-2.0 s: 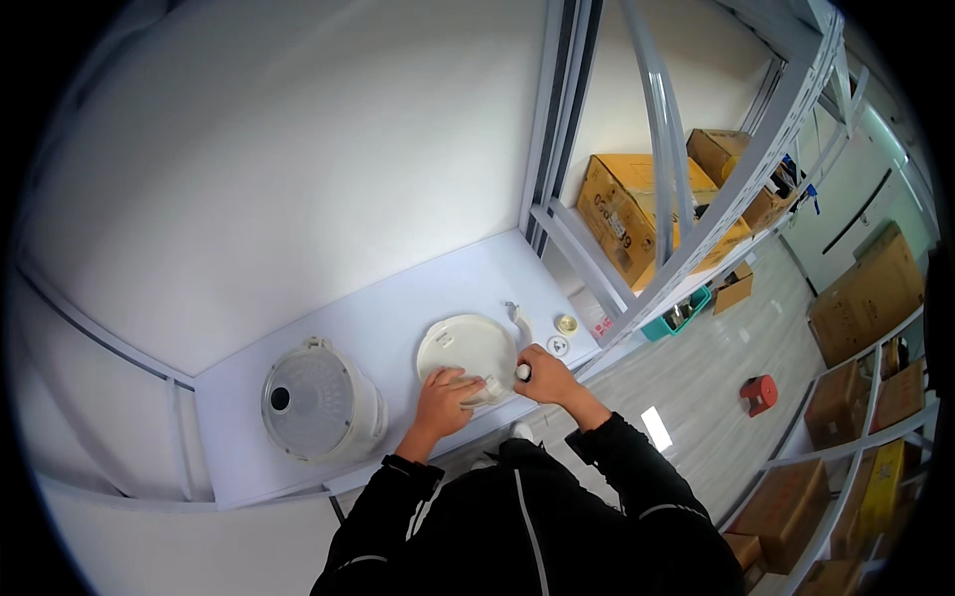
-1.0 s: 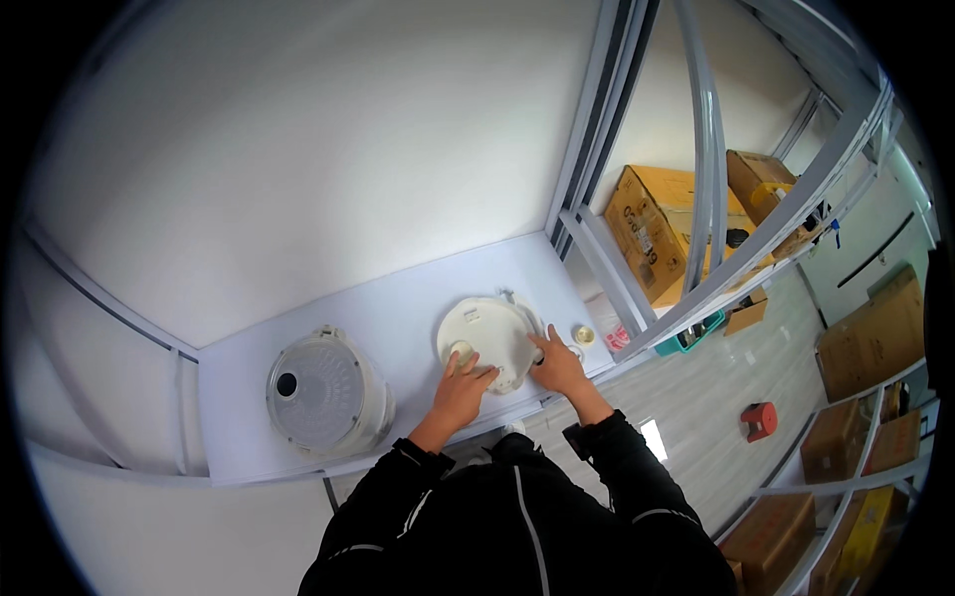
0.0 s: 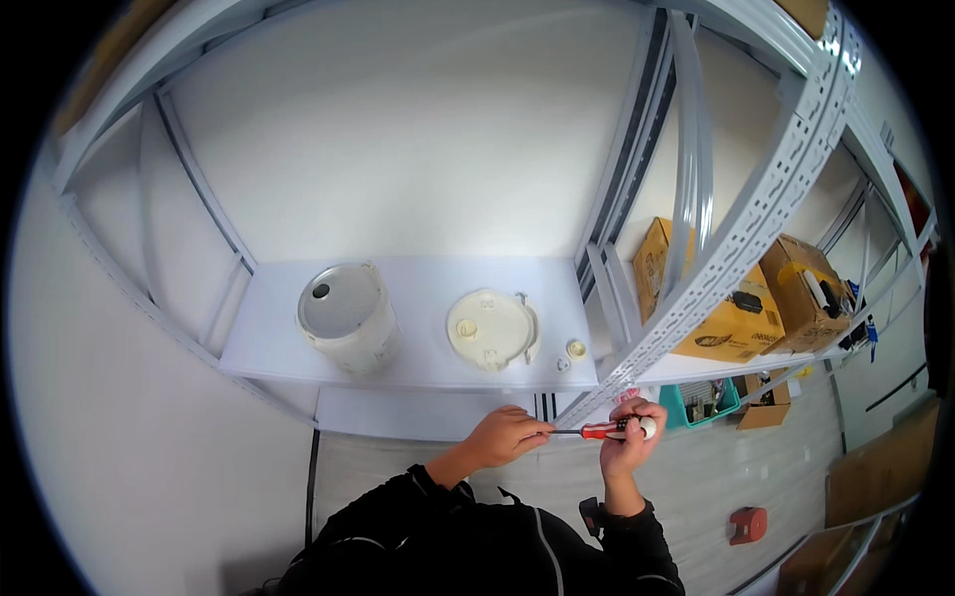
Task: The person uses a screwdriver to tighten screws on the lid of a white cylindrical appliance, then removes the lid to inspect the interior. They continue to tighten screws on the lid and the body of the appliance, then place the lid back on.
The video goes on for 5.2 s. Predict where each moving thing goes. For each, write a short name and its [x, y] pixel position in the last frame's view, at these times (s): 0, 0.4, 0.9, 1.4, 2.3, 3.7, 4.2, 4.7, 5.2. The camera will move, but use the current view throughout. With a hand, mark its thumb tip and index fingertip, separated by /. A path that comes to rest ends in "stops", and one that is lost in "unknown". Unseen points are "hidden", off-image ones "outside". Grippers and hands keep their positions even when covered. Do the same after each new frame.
red and white screwdriver: [609, 431] [606, 437] [503, 374] [418, 322] [365, 306] [336, 300] [325, 286] [318, 284] [320, 291]
left hand: [544, 440]/[549, 431] [542, 455]/[542, 449] [403, 368]/[397, 357] [369, 339]/[372, 325] [339, 343]/[335, 339] [353, 339]/[346, 336] [351, 341]/[344, 336] stops
right hand: [631, 420]/[638, 409] [592, 447]/[621, 416] [495, 381]/[518, 356] [413, 326]/[439, 302] [355, 312]/[381, 284] [327, 317]/[340, 272] [321, 306]/[328, 262] [310, 304]/[316, 262] [326, 300]/[321, 268]

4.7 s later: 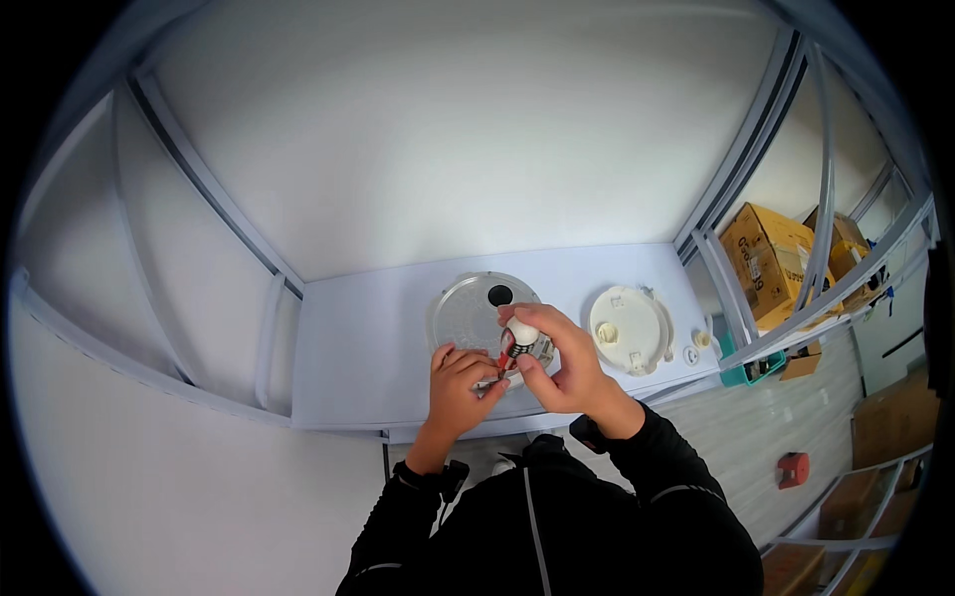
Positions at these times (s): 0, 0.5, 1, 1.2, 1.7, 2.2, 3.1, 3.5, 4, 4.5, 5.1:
right hand: [503, 371]/[513, 315] [525, 362]/[523, 323] [523, 363]/[520, 320] [527, 360]/[519, 322] [527, 350]/[519, 312] [527, 350]/[521, 308] [516, 368]/[521, 318] [517, 363]/[525, 304] [509, 357]/[520, 296] [506, 365]/[505, 310] [513, 363]/[510, 313]

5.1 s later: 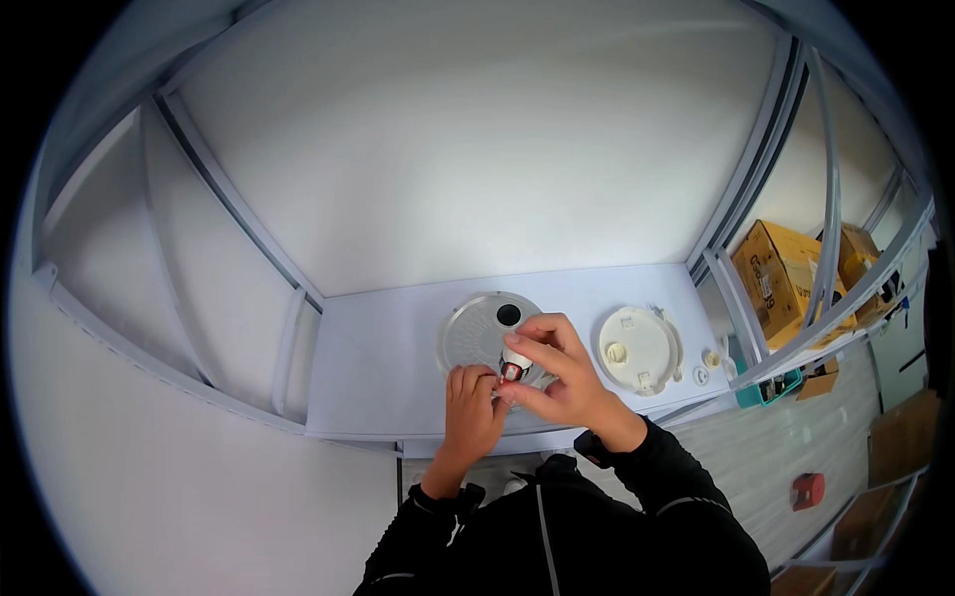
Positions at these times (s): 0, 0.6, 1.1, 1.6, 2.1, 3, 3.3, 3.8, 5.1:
red and white screwdriver: [513, 367] [512, 356] [507, 355] [506, 353] [528, 346] [538, 341] [540, 338] [539, 338] [551, 350]
left hand: [509, 397]/[498, 384] [510, 398]/[500, 386] [511, 396]/[499, 386] [510, 397]/[500, 385] [509, 396]/[500, 389] [516, 392]/[504, 389] [508, 398]/[504, 394] [505, 391]/[501, 386] [536, 396]/[519, 384]
right hand: [513, 379]/[509, 331] [511, 376]/[509, 321] [502, 374]/[492, 320] [509, 369]/[495, 316] [527, 362]/[526, 310] [533, 357]/[537, 307] [537, 354]/[541, 307] [537, 353]/[542, 305] [543, 369]/[559, 313]

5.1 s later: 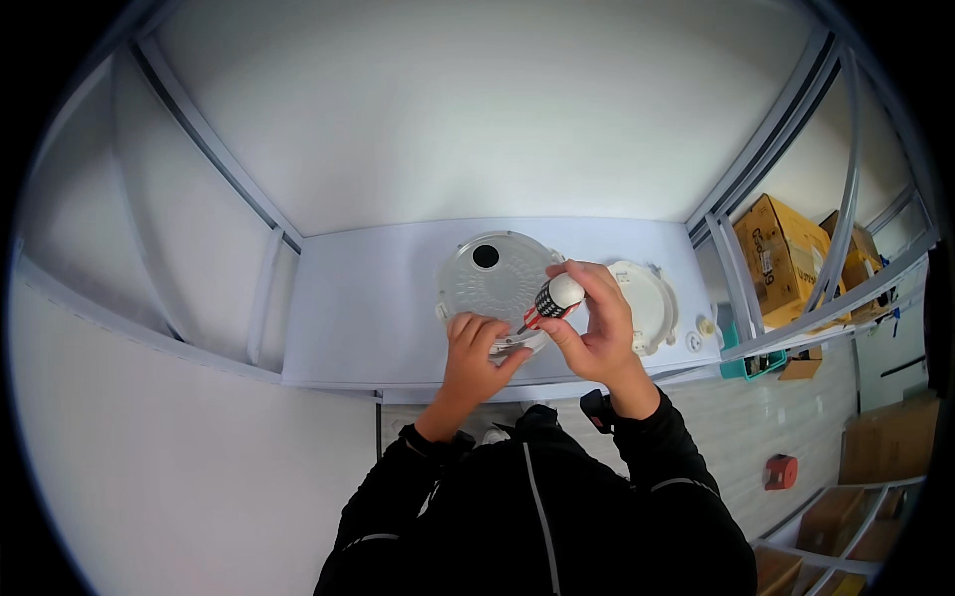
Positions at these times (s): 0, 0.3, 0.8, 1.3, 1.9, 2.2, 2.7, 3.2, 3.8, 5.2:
red and white screwdriver: [549, 302] [535, 309] [539, 307] [534, 312] [520, 308] [525, 307] [527, 310] [528, 312] [524, 308] [519, 311]
right hand: [538, 323]/[561, 262] [524, 331]/[543, 271] [525, 330]/[545, 270] [527, 326]/[529, 273] [518, 323]/[518, 272] [525, 321]/[520, 277] [527, 322]/[526, 280] [529, 319]/[523, 278] [522, 320]/[518, 273] [511, 326]/[516, 278]

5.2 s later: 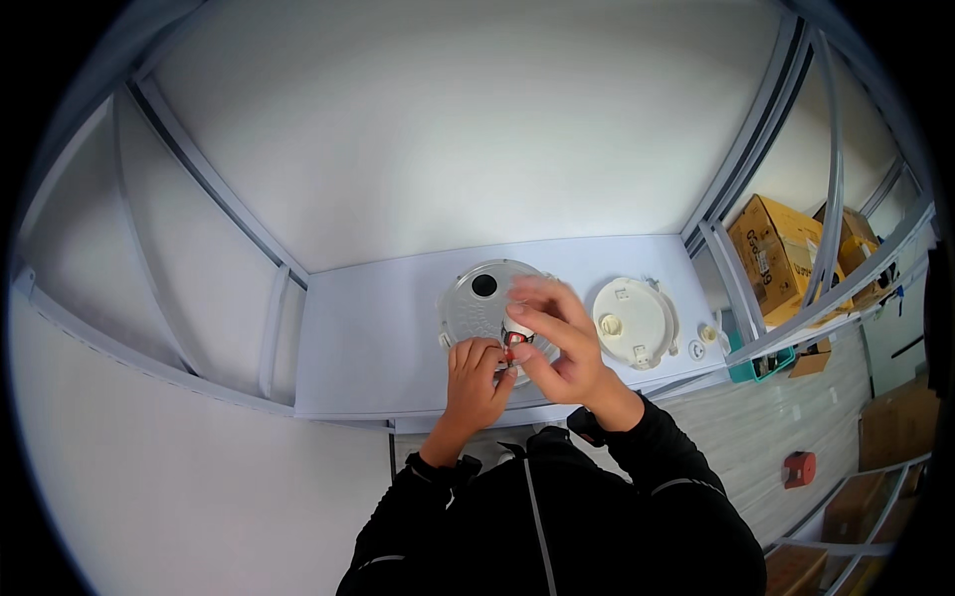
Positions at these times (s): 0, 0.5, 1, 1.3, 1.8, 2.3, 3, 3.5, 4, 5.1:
white cylindrical appliance with metal top: [498, 316] [499, 316] [498, 316] [498, 318] [496, 317] [498, 318] [508, 314] [517, 314] stops
red and white screwdriver: [516, 335] [521, 336] [519, 329] [516, 334] [542, 313] [560, 305] [567, 319] [564, 324] [550, 334] [548, 336]
left hand: [512, 372]/[504, 357] [512, 370]/[505, 357] [513, 370]/[505, 354] [511, 372]/[503, 355] [512, 363]/[506, 354] [479, 368]/[473, 350] [535, 373]/[512, 353] [499, 364]/[493, 349] [521, 375]/[518, 367] [524, 376]/[518, 365]
right hand: [510, 350]/[511, 305] [516, 351]/[514, 303] [513, 345]/[512, 297] [515, 346]/[507, 300] [539, 326]/[546, 283] [558, 316]/[581, 264] [564, 330]/[586, 284] [558, 336]/[579, 291] [542, 346]/[561, 298] [545, 354]/[557, 301]

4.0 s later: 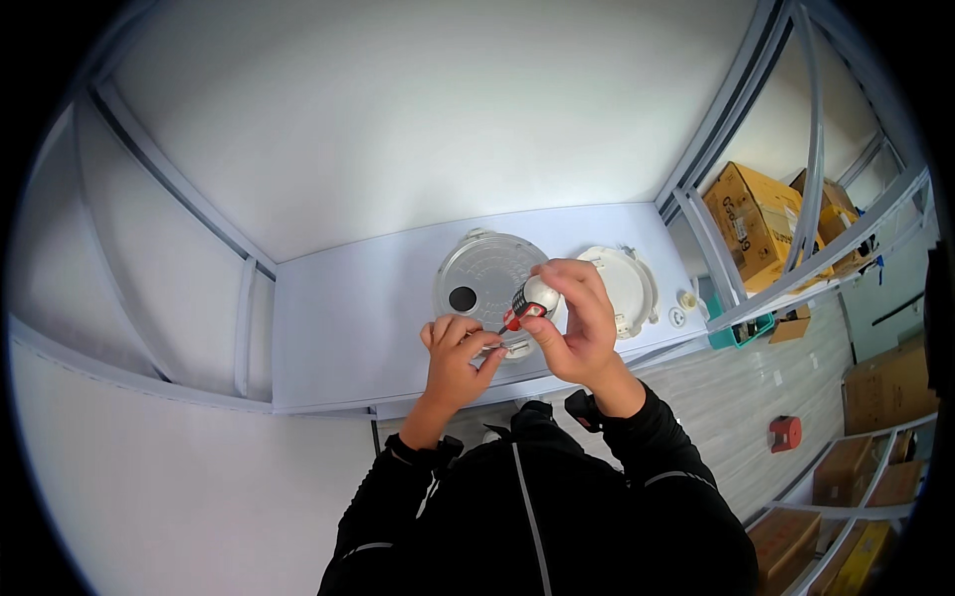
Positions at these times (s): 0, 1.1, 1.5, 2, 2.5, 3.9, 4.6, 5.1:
right hand: [521, 321]/[539, 269] [524, 329]/[534, 272] [520, 327]/[519, 281] [516, 331]/[513, 290] [520, 325]/[513, 284] stops

